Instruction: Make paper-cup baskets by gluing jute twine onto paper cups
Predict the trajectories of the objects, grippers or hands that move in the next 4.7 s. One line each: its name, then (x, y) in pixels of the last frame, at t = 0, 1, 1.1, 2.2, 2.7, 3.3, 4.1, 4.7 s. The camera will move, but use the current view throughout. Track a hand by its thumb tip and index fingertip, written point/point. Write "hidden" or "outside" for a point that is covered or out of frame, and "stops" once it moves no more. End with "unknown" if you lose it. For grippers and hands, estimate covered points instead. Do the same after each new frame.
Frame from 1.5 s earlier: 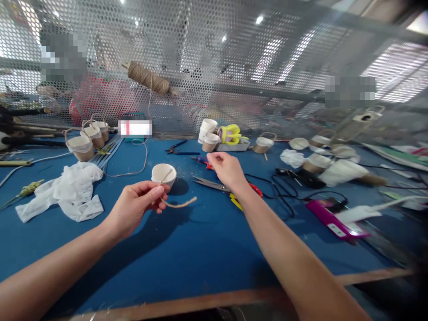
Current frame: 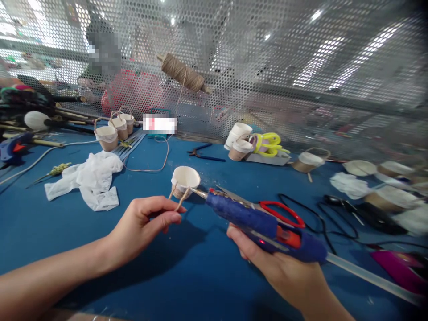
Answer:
blue hot glue gun: (266, 228) (268, 232) (269, 232) (268, 236) (274, 233) (273, 231) (264, 232) (270, 231)
short piece of jute twine: (175, 208) (176, 209) (176, 210) (177, 210) (176, 209) (177, 207) (177, 208) (180, 215)
left hand: (180, 214)/(184, 214) (180, 216)/(184, 218) (180, 216)/(184, 218) (179, 215)/(183, 218) (177, 215)/(183, 219) (179, 212)/(184, 216) (181, 210)/(184, 215) (179, 205)/(183, 212)
right hand: (230, 231)/(241, 248) (232, 231)/(231, 236) (232, 234)/(231, 233) (231, 234)/(238, 239) (238, 230)/(239, 233) (236, 230)/(237, 231) stops

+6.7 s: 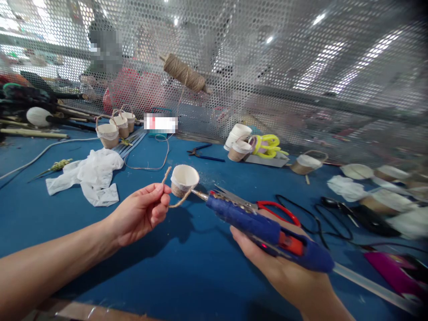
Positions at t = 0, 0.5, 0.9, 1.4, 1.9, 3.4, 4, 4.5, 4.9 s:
blue hot glue gun: (269, 231) (268, 233) (277, 232) (277, 232) (276, 231) (235, 210) (252, 211) (279, 192) (257, 172)
short piece of jute twine: (170, 206) (170, 205) (170, 206) (170, 206) (170, 208) (167, 234) (165, 224) (166, 207) (167, 218)
left hand: (162, 189)/(168, 192) (162, 189)/(168, 191) (163, 188)/(169, 191) (162, 187)/(169, 191) (164, 189)/(170, 192) (174, 199)/(173, 212) (171, 195)/(171, 208) (166, 185)/(168, 193) (174, 193)/(171, 201)
right hand: (236, 230)/(237, 230) (232, 228)/(239, 238) (237, 231)/(239, 228) (241, 232)/(240, 225) (237, 232)/(237, 227) (225, 227)/(232, 236) (231, 219)/(231, 227) (250, 209)/(247, 212) (239, 180)/(243, 183)

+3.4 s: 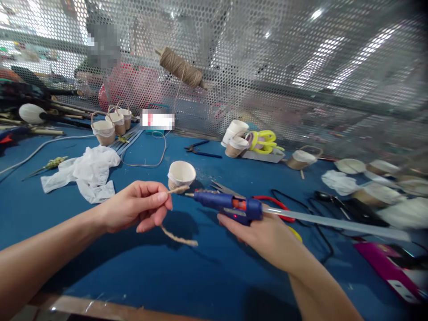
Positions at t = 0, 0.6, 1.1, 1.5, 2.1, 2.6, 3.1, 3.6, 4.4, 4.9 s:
blue hot glue gun: (231, 204) (247, 205) (272, 185) (253, 167) (227, 167) (233, 171) (241, 176) stops
short piece of jute twine: (163, 228) (162, 219) (163, 203) (164, 214) (165, 216) (168, 208) (193, 157) (189, 148) (188, 150) (187, 152)
left hand: (170, 194)/(169, 207) (168, 191)/(167, 203) (163, 181)/(165, 188) (170, 188)/(168, 197) (174, 189)/(167, 197) (197, 197)/(187, 205) (181, 167)/(179, 168) (182, 155)/(180, 156) (182, 157)/(178, 159) (181, 158)/(178, 160)
right hand: (221, 221)/(227, 230) (227, 213)/(227, 221) (245, 203)/(242, 206) (236, 175)/(239, 178) (230, 169)/(233, 172) (196, 195)/(197, 199) (209, 165)/(208, 169) (199, 156)/(198, 161) (196, 159)/(196, 164) (196, 161)/(196, 166)

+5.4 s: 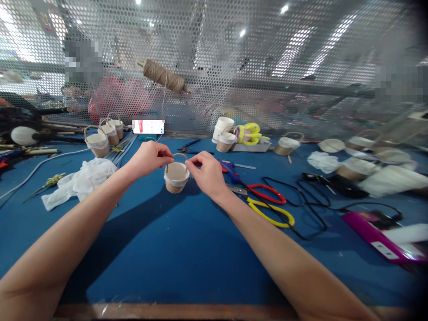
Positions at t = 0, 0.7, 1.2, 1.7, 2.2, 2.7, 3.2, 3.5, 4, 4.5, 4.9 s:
short piece of jute twine: (179, 154) (178, 156) (178, 156) (178, 157) (178, 157) (179, 156) (188, 155) (205, 175) (216, 188) (213, 188) (220, 192)
jute-wrapped paper cup with white trim: (176, 177) (176, 177) (176, 177) (176, 177) (176, 177) (178, 178) (184, 202) (197, 220) (199, 219) (203, 217) (198, 202)
left hand: (173, 160)/(171, 163) (172, 161)/(170, 164) (172, 161)/(169, 165) (171, 162)/(169, 165) (174, 162)/(171, 162) (179, 194)/(175, 162) (171, 204)/(192, 185) (179, 227)/(206, 204) (186, 235)/(210, 209) (191, 235)/(208, 206) (190, 225)/(202, 184)
right hand: (188, 161)/(189, 167) (189, 163)/(189, 169) (189, 163)/(189, 169) (189, 164)/(189, 169) (189, 164)/(189, 168) (190, 164)/(191, 168) (211, 189)/(192, 174) (213, 232)/(202, 205) (226, 200)/(206, 179) (212, 200)/(205, 185) (218, 229)/(210, 188)

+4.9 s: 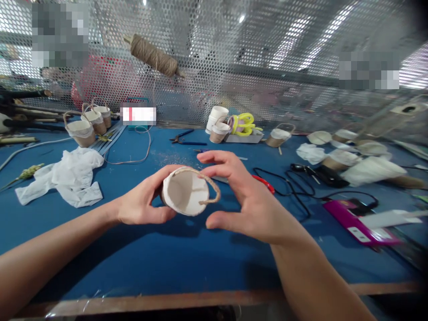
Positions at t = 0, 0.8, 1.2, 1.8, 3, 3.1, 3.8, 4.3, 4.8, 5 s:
short piece of jute twine: (210, 181) (216, 181) (216, 183) (218, 190) (196, 167) (197, 170) (197, 168) (189, 153) (192, 157) (204, 172)
jute-wrapped paper cup with white trim: (185, 192) (185, 195) (189, 216) (192, 227) (175, 181) (175, 182) (176, 183) (177, 186) (177, 193) (184, 213)
left hand: (178, 216)/(191, 173) (178, 218)/(192, 176) (170, 233)/(205, 207) (169, 237)/(205, 221) (184, 201)/(174, 167) (183, 200)/(174, 167) (185, 202)/(176, 169) (186, 201)/(184, 179) (183, 207)/(190, 190) (177, 221)/(197, 205)
right hand: (206, 220)/(199, 176) (199, 220)/(203, 211) (201, 194)/(191, 184) (194, 197)/(191, 203) (188, 199)/(188, 183) (188, 199)/(189, 187) (188, 198)/(192, 195) (186, 197)/(188, 185) (201, 175)/(195, 168) (193, 180)/(192, 177)

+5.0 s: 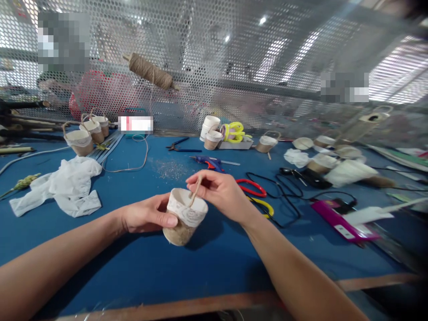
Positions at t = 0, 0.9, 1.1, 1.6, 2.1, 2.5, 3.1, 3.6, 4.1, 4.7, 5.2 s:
short piece of jute twine: (201, 177) (203, 182) (209, 187) (209, 186) (185, 160) (187, 161) (187, 163) (193, 169) (194, 170) (194, 170) (183, 166)
jute-wrapped paper cup with white trim: (184, 217) (184, 202) (187, 203) (186, 203) (174, 192) (174, 188) stops
left hand: (177, 224)/(195, 209) (189, 229)/(187, 191) (188, 227)/(186, 190) (187, 225)/(186, 190) (184, 204)/(183, 189) (184, 206)/(177, 179) (182, 203)/(171, 174) (183, 205)/(173, 171) (182, 201)/(171, 169) (179, 197)/(170, 169) (183, 203)/(172, 175)
right hand: (190, 185)/(189, 182) (190, 185)/(190, 183) (192, 191)/(190, 188) (191, 189)/(191, 184) (201, 173)/(201, 182) (196, 179)/(195, 182) (200, 174)/(201, 189) (194, 186)/(207, 201) (194, 188)/(203, 204) (191, 188)/(198, 204) (195, 179)/(194, 185)

